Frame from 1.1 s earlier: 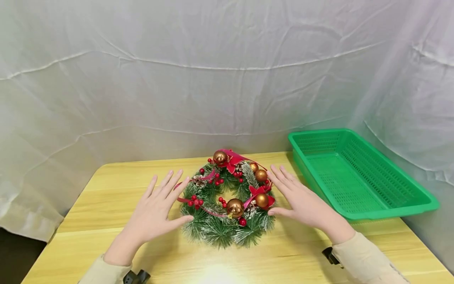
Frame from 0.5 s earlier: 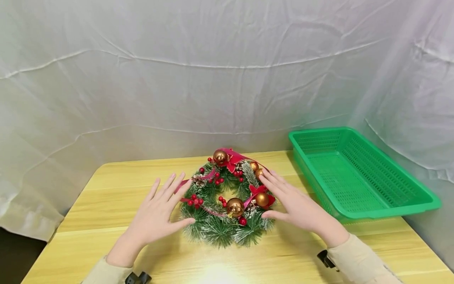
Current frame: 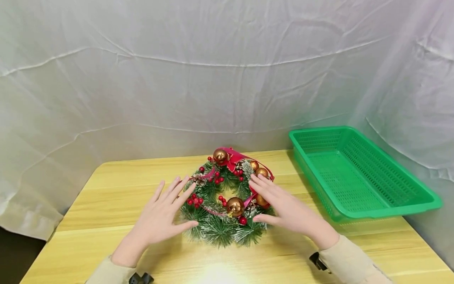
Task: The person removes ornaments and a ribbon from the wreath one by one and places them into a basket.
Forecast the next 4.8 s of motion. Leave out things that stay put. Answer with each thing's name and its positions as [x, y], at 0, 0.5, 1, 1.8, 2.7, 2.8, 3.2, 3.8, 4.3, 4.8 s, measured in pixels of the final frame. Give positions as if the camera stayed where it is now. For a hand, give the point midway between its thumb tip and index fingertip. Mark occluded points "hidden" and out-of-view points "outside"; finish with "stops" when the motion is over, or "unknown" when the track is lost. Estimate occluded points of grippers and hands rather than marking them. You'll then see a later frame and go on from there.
large shiny bronze bauble: [236, 207] [236, 207] [236, 207] [236, 207] [235, 208] [235, 207] [237, 203] [251, 193] [263, 190] [269, 189]
right hand: [252, 200] [239, 205] [233, 208] [233, 208] [233, 208] [233, 208] [237, 204] [251, 194] [263, 191] [270, 190]

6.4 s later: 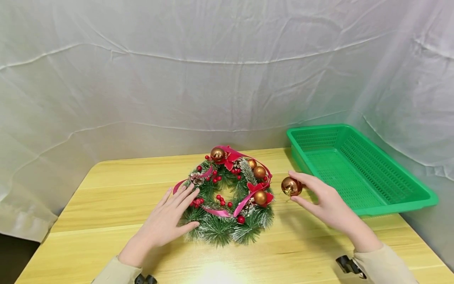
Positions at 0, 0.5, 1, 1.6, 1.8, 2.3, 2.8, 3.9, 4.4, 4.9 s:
large shiny bronze bauble: [292, 186] [302, 186] [317, 187] [335, 189] [341, 191] [351, 193] [353, 195] [309, 160] stops
right hand: [293, 187] [304, 187] [318, 189] [336, 190] [342, 192] [350, 194] [351, 195] [350, 196] [349, 196] [342, 193]

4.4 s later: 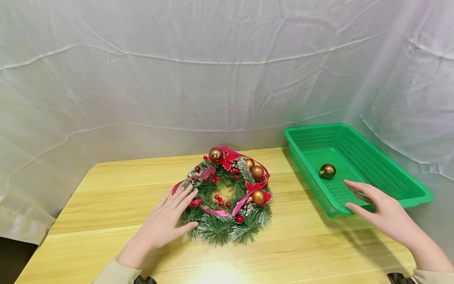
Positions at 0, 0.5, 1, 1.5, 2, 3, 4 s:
matte gold bauble: [258, 196] [258, 196] [258, 196] [258, 196] [258, 196] [258, 196] [282, 187]
right hand: [346, 194] [338, 192] [335, 193] [319, 188] [274, 192] [257, 197] [283, 188]

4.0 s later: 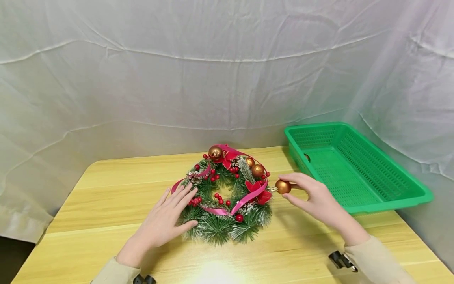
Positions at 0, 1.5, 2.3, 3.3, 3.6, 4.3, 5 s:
matte gold bauble: [283, 186] [338, 183] [328, 185] [330, 191] stops
right hand: [284, 187] [336, 183] [327, 184] [327, 168] [322, 154] [275, 160] [261, 165]

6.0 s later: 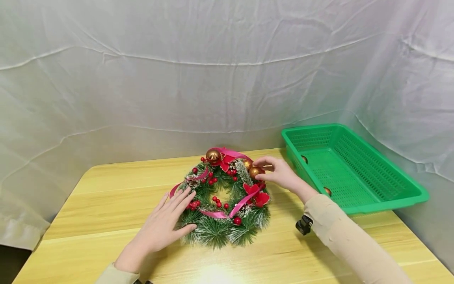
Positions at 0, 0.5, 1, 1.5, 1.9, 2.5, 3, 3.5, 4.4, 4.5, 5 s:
glittery gold bauble: [256, 173] [255, 172] [255, 171] [257, 168] [265, 166] [287, 167] [303, 168] [321, 164] [335, 172] [335, 172] [333, 177]
right hand: [256, 170] [253, 172] [254, 170] [257, 167] [265, 165] [287, 165] [303, 166] [321, 162] [335, 170] [334, 171] [332, 176]

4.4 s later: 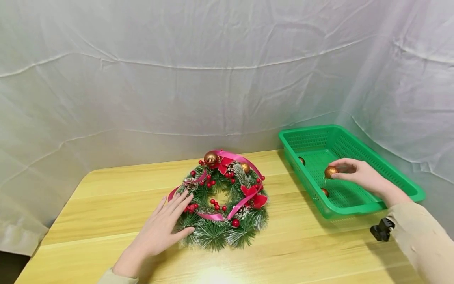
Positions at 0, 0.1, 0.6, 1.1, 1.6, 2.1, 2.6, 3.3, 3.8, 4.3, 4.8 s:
glittery gold bauble: [331, 172] [331, 173] [329, 178] [322, 180] stops
right hand: [332, 170] [331, 171] [329, 177] [331, 174] [331, 173] [327, 163] [304, 157] [265, 159] [250, 159] [247, 164] [244, 167]

